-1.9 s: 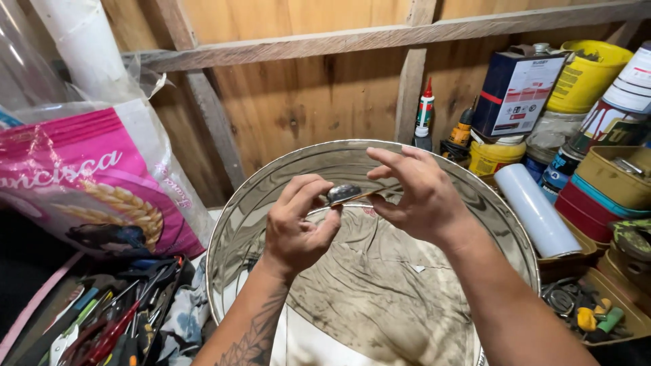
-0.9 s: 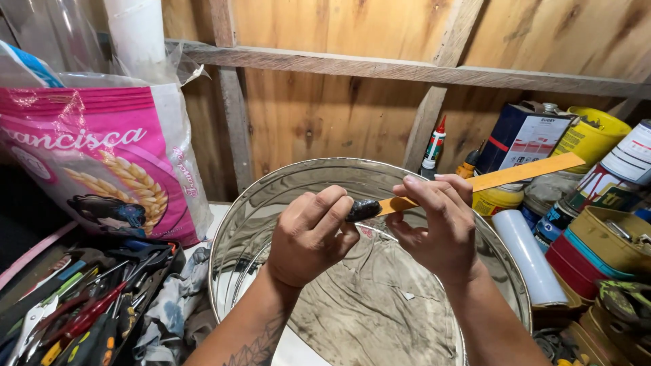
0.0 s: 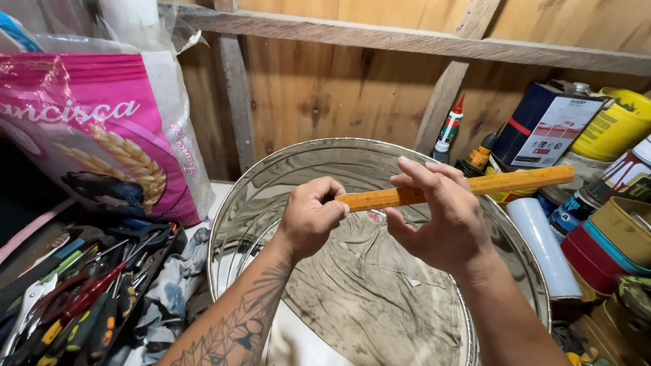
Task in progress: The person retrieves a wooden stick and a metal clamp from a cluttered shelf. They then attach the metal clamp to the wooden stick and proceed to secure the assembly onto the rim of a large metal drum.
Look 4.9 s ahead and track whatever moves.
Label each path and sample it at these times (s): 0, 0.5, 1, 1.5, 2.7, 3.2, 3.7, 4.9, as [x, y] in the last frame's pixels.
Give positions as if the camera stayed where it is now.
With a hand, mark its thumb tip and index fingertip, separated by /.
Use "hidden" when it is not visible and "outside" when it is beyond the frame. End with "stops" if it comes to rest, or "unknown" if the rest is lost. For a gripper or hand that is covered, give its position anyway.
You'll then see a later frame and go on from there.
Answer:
orange wooden ruler stick: [453, 188] [449, 191] [444, 197] [444, 194] [388, 210] [380, 215] [394, 214] [393, 211]
small chrome metal clamp: hidden hidden hidden [353, 214] [347, 210] [355, 209] [367, 203] [365, 200]
left hand: [346, 207]/[345, 209] [346, 208]/[345, 212] [348, 205]/[348, 221] [347, 204]/[347, 225] [352, 182]/[336, 200] [354, 188]/[338, 187] [361, 210]/[351, 183] [363, 208]/[357, 186]
right hand: [385, 208]/[399, 159] [386, 208]/[394, 160] [390, 213]/[387, 169] [385, 221]/[381, 185] [378, 212]/[370, 192] [360, 223]/[357, 202] [373, 221]/[365, 208] [375, 216]/[370, 208]

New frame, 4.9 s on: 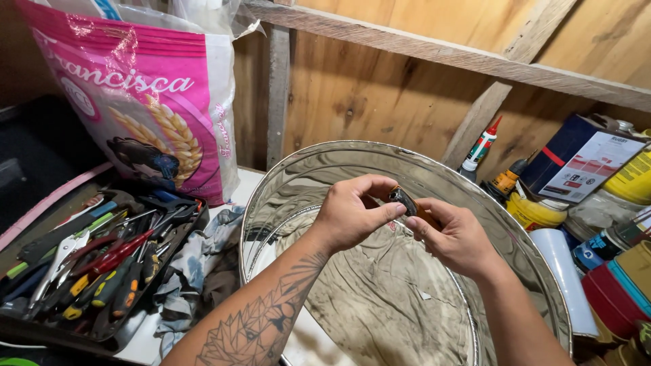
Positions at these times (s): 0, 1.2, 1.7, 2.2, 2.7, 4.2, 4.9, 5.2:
orange wooden ruler stick: [427, 217] [421, 227] [468, 249] [490, 207] [496, 208] [476, 214] stops
small chrome metal clamp: [403, 201] [389, 202] [377, 202] [389, 198] [390, 199] [402, 200] stops
left hand: [400, 209]/[396, 187] [390, 199]/[382, 197] [377, 191]/[373, 196] [388, 207]/[377, 190] [389, 206]/[382, 186] [405, 210]/[393, 187] stops
right hand: [409, 219]/[404, 210] [402, 237]/[399, 213] [412, 234]/[407, 210] [432, 209]/[434, 194] [422, 210]/[438, 192] [420, 209]/[415, 189] stops

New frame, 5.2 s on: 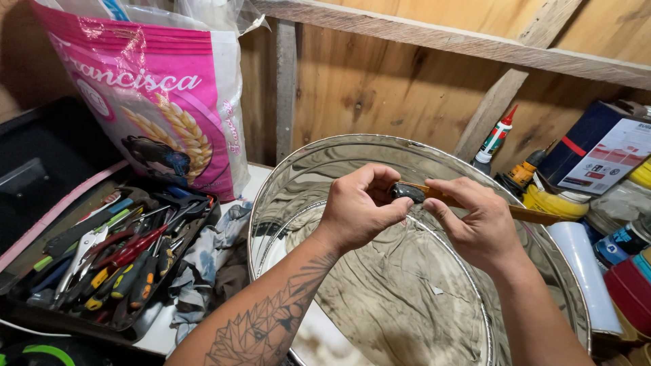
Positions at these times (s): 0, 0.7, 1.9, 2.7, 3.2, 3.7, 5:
orange wooden ruler stick: [483, 207] [493, 188] [477, 186] [488, 207] [490, 219] [478, 223] [466, 227]
small chrome metal clamp: [408, 192] [409, 194] [390, 185] [410, 199] [388, 197] [392, 200] [378, 202]
left hand: [414, 203]/[400, 181] [415, 208]/[403, 185] [392, 194]/[382, 174] [409, 207]/[402, 188] [380, 193]/[379, 201] [385, 197]/[382, 198] [375, 194]/[371, 201]
right hand: [427, 198]/[424, 182] [424, 208]/[443, 173] [482, 183]/[485, 173] [527, 186]/[517, 163] [556, 190]/[556, 161] [547, 184]/[543, 166] [534, 186]/[530, 170]

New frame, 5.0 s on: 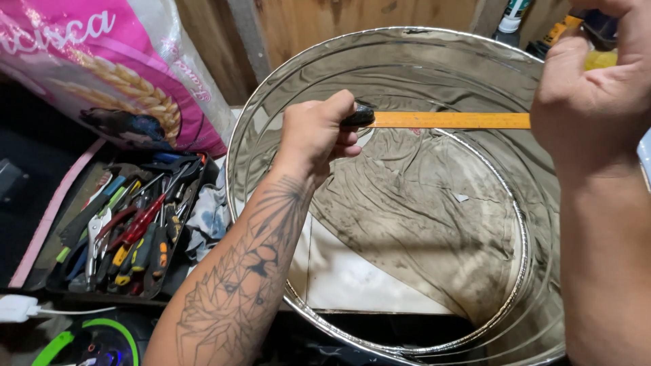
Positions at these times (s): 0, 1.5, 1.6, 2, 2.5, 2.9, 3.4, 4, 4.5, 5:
orange wooden ruler stick: [478, 120] outside outside outside outside outside outside [335, 358] [342, 340] [340, 343]
small chrome metal clamp: [359, 115] outside outside outside [325, 359] [324, 350] [323, 361] outside outside outside
left hand: [352, 106]/[350, 116] outside outside outside outside/[301, 349] [319, 361]/[312, 349] outside/[311, 361] outside outside outside

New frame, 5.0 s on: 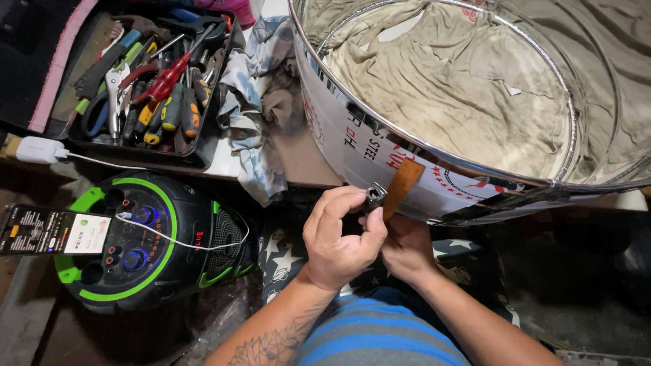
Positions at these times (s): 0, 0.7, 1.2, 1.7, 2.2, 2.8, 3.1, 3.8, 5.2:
orange wooden ruler stick: [397, 193] [385, 202] [378, 242] [373, 276] [373, 276] [374, 274] [375, 273] [375, 265] [400, 275]
small chrome metal clamp: [374, 195] [398, 186] [401, 182] [403, 175] [404, 175] [404, 176] [404, 174] [413, 175] [417, 180]
left hand: [377, 205]/[364, 196] [397, 195]/[385, 183] [401, 191]/[387, 181] [398, 188]/[389, 180] [399, 188]/[391, 181] [399, 187]/[391, 180] [398, 188]/[391, 180] [410, 189]/[401, 182] [411, 193]/[406, 182]
right hand: [365, 223]/[367, 227] [366, 234]/[372, 242] [382, 267]/[384, 269] [379, 270]/[382, 266] [378, 268]/[381, 268] [379, 269]/[384, 269] [380, 268]/[383, 268] [380, 265]/[375, 254] [410, 273]/[399, 262]

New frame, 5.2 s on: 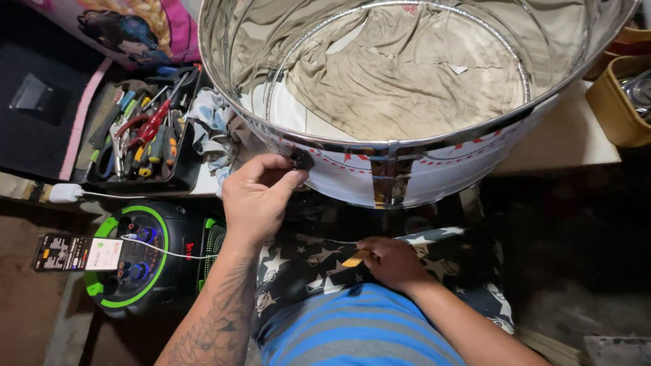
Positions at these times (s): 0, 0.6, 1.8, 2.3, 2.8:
orange wooden ruler stick: [357, 258] [363, 257] [419, 223] [444, 200] [480, 162]
small chrome metal clamp: [301, 160] [304, 161] [237, 174] [200, 137] outside
large steel drum shell: [407, 71] [407, 71] [407, 71] [422, 28] outside
left hand: [299, 172]/[291, 163] [303, 173]/[293, 165] [244, 179]/[232, 172] [210, 144]/[193, 133] [134, 7]/outside
right hand: [365, 255]/[356, 246] [370, 255]/[362, 246] [417, 214]/[416, 210] [448, 195]/[441, 201] [483, 167]/[481, 169]

